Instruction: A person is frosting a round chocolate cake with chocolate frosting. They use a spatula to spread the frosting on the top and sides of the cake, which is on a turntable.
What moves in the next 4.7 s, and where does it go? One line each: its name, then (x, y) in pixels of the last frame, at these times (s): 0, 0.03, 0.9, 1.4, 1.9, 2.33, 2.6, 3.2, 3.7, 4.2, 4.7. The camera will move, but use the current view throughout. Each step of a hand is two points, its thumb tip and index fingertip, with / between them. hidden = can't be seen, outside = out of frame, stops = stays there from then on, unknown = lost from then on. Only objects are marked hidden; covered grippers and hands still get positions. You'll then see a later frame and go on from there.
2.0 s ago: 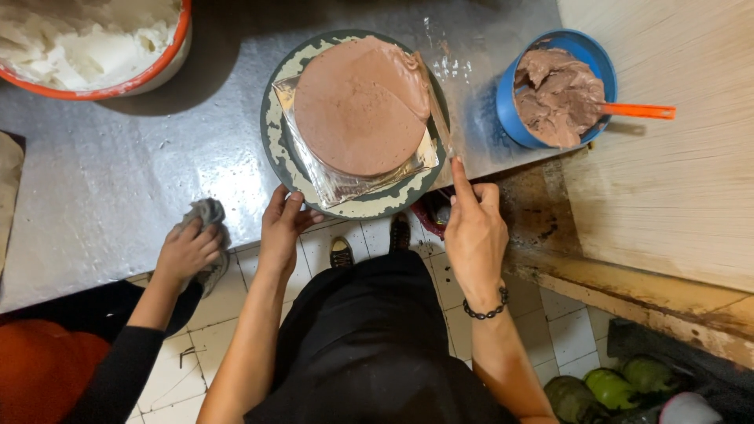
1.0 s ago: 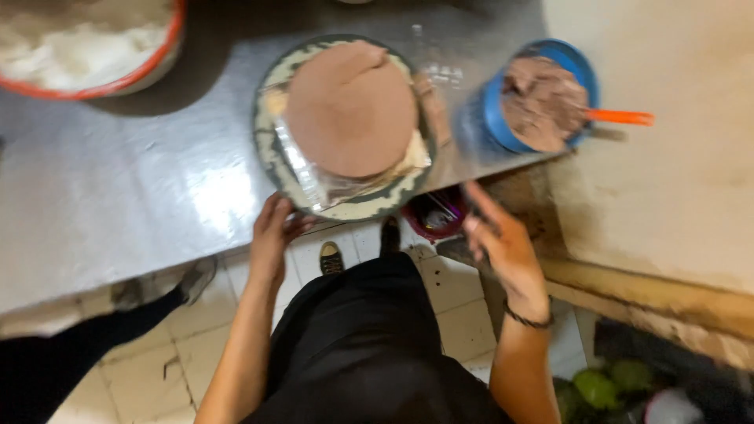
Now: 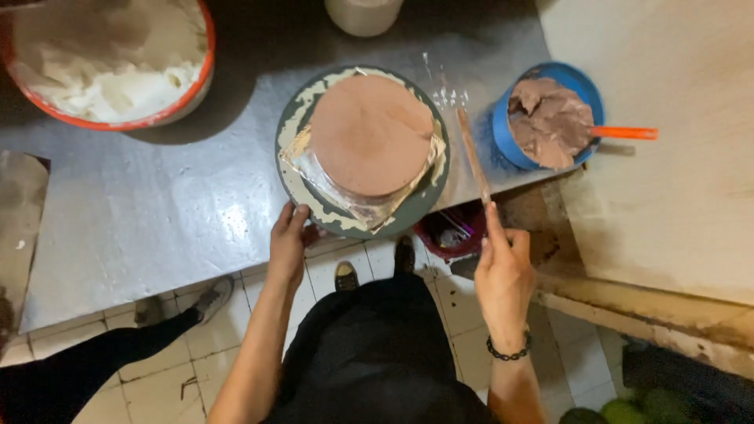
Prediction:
long black-handled icing knife: (481, 183) (476, 178) (428, 161) (452, 211) (549, 158) (534, 242) (484, 198) (432, 172) (395, 228) (522, 170) (475, 225)
left hand: (302, 207)/(297, 199) (304, 209)/(299, 200) (309, 218)/(310, 207) (295, 221)/(300, 212) (296, 231)/(309, 224) (300, 214)/(305, 208) (298, 204)/(294, 190) (309, 219)/(308, 204) (295, 228)/(301, 218) (301, 258)/(305, 251) (296, 256)/(301, 244)
right hand: (491, 243)/(492, 208) (485, 238)/(486, 203) (445, 225)/(440, 190) (480, 261)/(473, 227) (527, 220)/(545, 193) (538, 299)/(545, 269) (492, 260)/(497, 227) (443, 230)/(442, 198) (441, 277)/(427, 243) (511, 213)/(527, 188) (479, 271)/(487, 244)

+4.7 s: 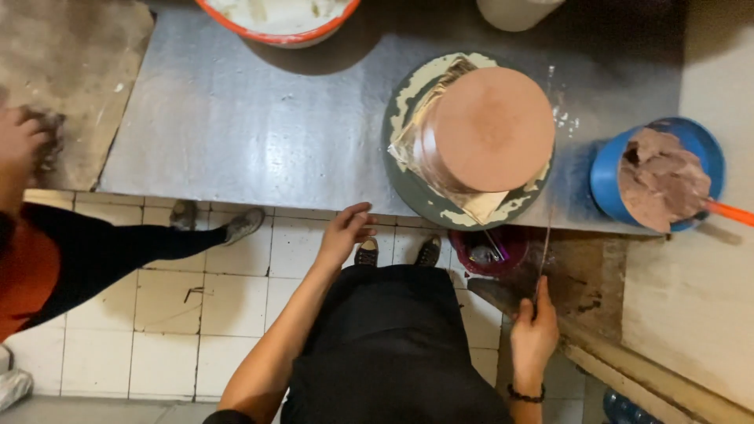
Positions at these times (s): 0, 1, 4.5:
long black-handled icing knife: (545, 253) (468, 254) (548, 173)
left hand: (365, 214)/(371, 204) (159, 194)/(151, 189) (535, 315)/(540, 317)
right hand: (531, 298)/(549, 276) (478, 279)/(481, 265) (540, 307)/(554, 269)

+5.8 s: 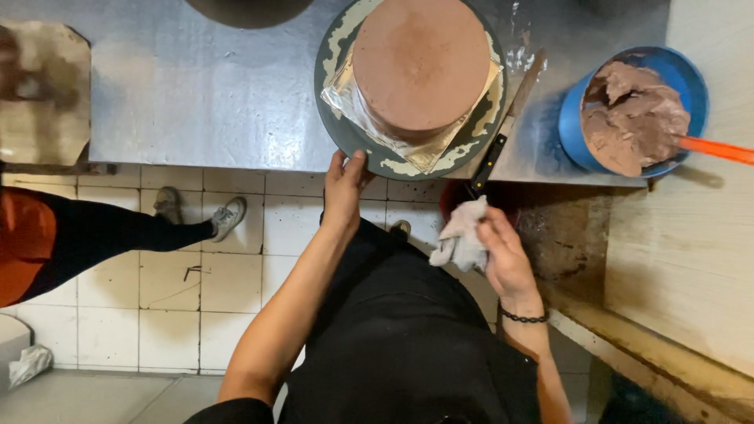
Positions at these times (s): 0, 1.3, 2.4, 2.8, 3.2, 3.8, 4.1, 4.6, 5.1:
worn green cake turntable: (410, 85) (412, 83) (412, 84) (414, 84) (415, 82) (419, 83) (422, 82) (421, 68) (421, 68)
white wiping cloth: (462, 237) (393, 192) (407, 193) (400, 204) (399, 204) (393, 204) (403, 220) (415, 241) (529, 152)
left hand: (359, 155)/(354, 145) (385, 177)/(380, 176) (381, 169)/(385, 165) (359, 150)/(352, 137) (387, 170)/(393, 173) (370, 162)/(369, 156) (383, 172)/(386, 168) (381, 215)/(398, 225) (338, 175)/(339, 165)
right hand: (485, 227)/(475, 212) (394, 175)/(391, 153) (414, 160)/(420, 151) (407, 169)/(414, 146) (413, 173)/(413, 151) (405, 170)/(408, 143) (380, 174)/(381, 143) (428, 247)/(424, 226) (518, 168)/(534, 153)

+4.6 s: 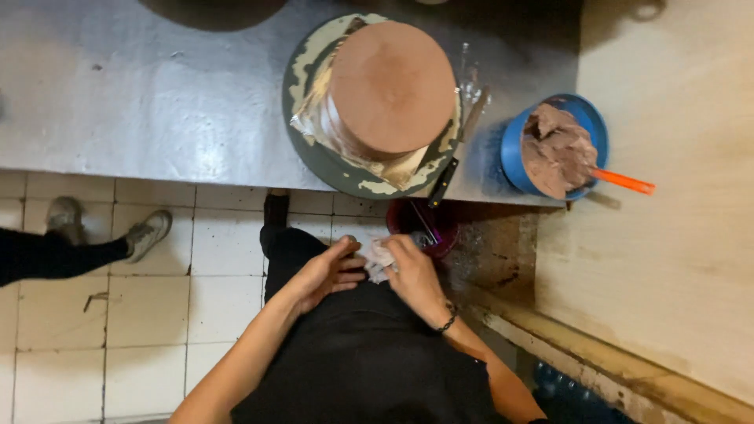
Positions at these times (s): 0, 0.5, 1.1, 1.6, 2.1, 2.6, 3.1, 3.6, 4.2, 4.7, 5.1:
chocolate-frosted cake on foil board: (390, 91) (390, 91) (380, 94) (379, 158) (355, 184) outside hidden hidden hidden hidden hidden
white wiping cloth: (376, 259) (473, 174) (472, 181) stops
left hand: (343, 234)/(356, 243) (299, 194)/(297, 184) (296, 138)/(290, 135) (301, 203)/(294, 190) (237, 256)/(255, 183) outside unknown
right hand: (387, 264)/(384, 243) (464, 188)/(477, 175) (416, 175)/(422, 169) (420, 210)/(429, 216) (426, 199)/(421, 183) outside outside unknown

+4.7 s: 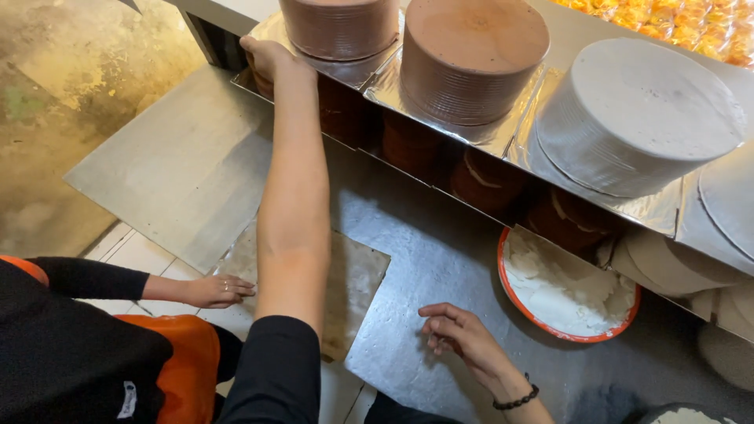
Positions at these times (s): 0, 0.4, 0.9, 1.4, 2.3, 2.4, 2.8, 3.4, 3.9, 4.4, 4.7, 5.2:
chocolate-frosted cake on foil board: (341, 19) (340, 23) (339, 33) (356, 49) hidden hidden hidden hidden hidden hidden hidden hidden
worn green cake turntable: (686, 416) (686, 416) (686, 416) (686, 416) (686, 416) (686, 416) (686, 416) (686, 416) outside outside stops
small brown sponge cake on foil board: (568, 220) (568, 220) (568, 220) (568, 220) (584, 224) (585, 229) (557, 266) outside outside outside stops
left hand: (240, 45)/(254, 42) (304, 75)/(326, 83) (371, 66)/(358, 84) (403, 204)/(404, 229) (569, 251)/(555, 233) (569, 256)/(554, 241) (520, 315)/(529, 284) outside outside outside outside outside
right hand: (429, 324)/(419, 316) (474, 365)/(463, 353) (479, 375)/(468, 363) (485, 382)/(475, 374) outside outside outside outside outside outside outside outside

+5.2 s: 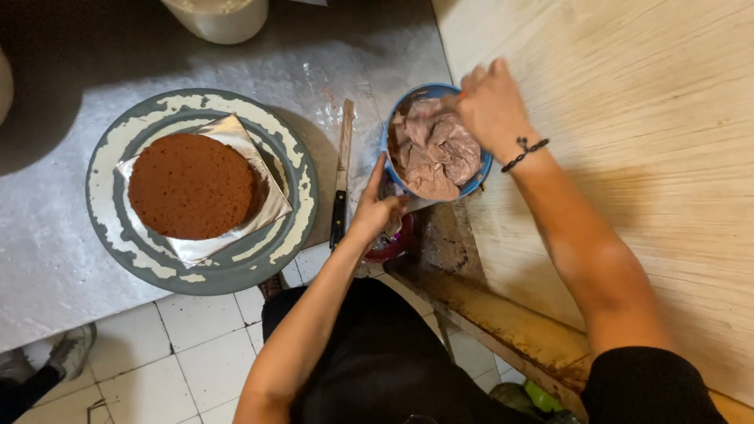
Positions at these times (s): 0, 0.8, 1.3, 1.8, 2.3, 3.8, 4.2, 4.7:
long black-handled icing knife: (342, 177) (342, 177) (342, 177) (342, 177) (342, 177) (313, 157) (269, 196) (271, 226)
small brown sponge cake on foil board: (194, 186) (194, 186) (194, 186) (194, 186) (194, 186) (193, 185) (199, 187) (212, 183)
orange-handled spatula: (459, 104) (453, 194) (233, 205) (380, 176) (508, 165) (478, 174) stops
left hand: (400, 204)/(385, 151) (391, 238)/(379, 195) (330, 293)/(339, 262) (322, 307)/(342, 280) (247, 310)/(260, 329) (103, 206)/(48, 194) (173, 264)/(102, 256) (208, 257)/(183, 251)
right hand: (449, 128)/(446, 102) (455, 201)/(450, 192) (262, 233)/(261, 220) (395, 199)/(393, 185) (449, 153)/(459, 169) (313, 215)/(310, 202) (335, 228)/(289, 216) (320, 266)/(294, 243)

